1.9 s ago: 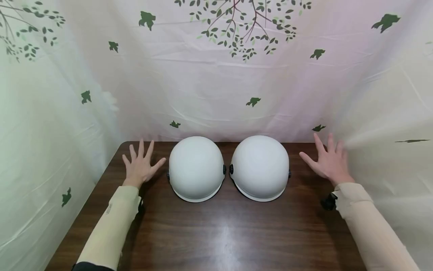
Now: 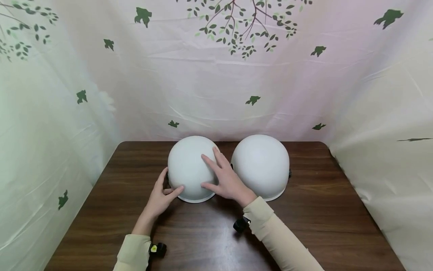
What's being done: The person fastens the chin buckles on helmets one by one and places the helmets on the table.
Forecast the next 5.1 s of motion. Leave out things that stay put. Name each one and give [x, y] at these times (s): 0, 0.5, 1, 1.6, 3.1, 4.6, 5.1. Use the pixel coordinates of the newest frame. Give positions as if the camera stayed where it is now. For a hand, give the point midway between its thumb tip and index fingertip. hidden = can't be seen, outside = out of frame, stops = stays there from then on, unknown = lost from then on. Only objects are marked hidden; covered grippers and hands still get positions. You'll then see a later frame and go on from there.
left hand: [176, 178] [176, 177] [172, 173] [171, 170] [172, 168] [175, 164] [184, 163]
right hand: [204, 172] [205, 171] [208, 169] [210, 167] [216, 165] unknown

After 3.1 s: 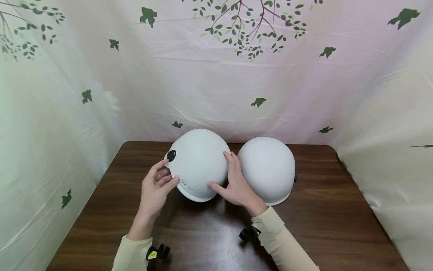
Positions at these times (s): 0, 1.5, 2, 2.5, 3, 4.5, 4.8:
left hand: [175, 170] [179, 166] [187, 165] [195, 171] [201, 174] [175, 169] [171, 171]

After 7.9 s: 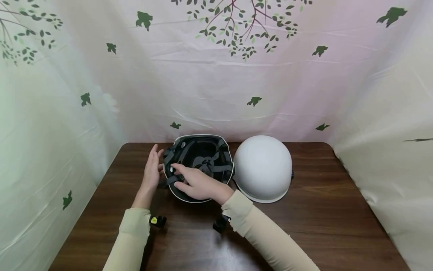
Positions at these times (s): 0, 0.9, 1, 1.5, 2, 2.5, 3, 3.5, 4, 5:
left hand: [156, 148] [156, 148] [158, 148] [158, 147] [159, 146] [163, 145] [167, 148] [181, 154] [184, 155] [187, 152]
right hand: [174, 175] [175, 183] [175, 183] [179, 177] [189, 170] [196, 165] [194, 166] [196, 165] [200, 160] [195, 159]

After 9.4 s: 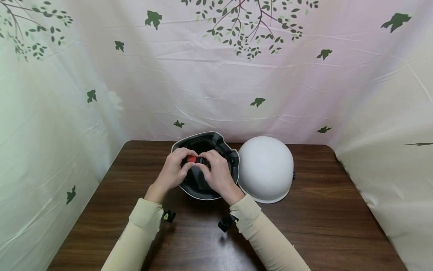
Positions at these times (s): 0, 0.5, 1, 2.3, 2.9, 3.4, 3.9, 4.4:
left hand: [198, 161] [198, 161] [199, 161] [200, 160] [198, 159] [190, 163] [180, 167] [176, 170]
right hand: [199, 161] [200, 161] [200, 161] [202, 161] [202, 161] [214, 157] [230, 154] [231, 158]

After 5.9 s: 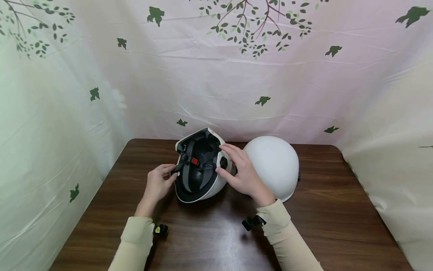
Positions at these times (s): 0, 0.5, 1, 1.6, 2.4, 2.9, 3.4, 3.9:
left hand: [178, 171] [184, 174] [186, 179] [187, 179] [200, 157] [206, 161] [207, 166] [209, 168]
right hand: [222, 159] [221, 160] [220, 161] [219, 162] [219, 163] [220, 166] stops

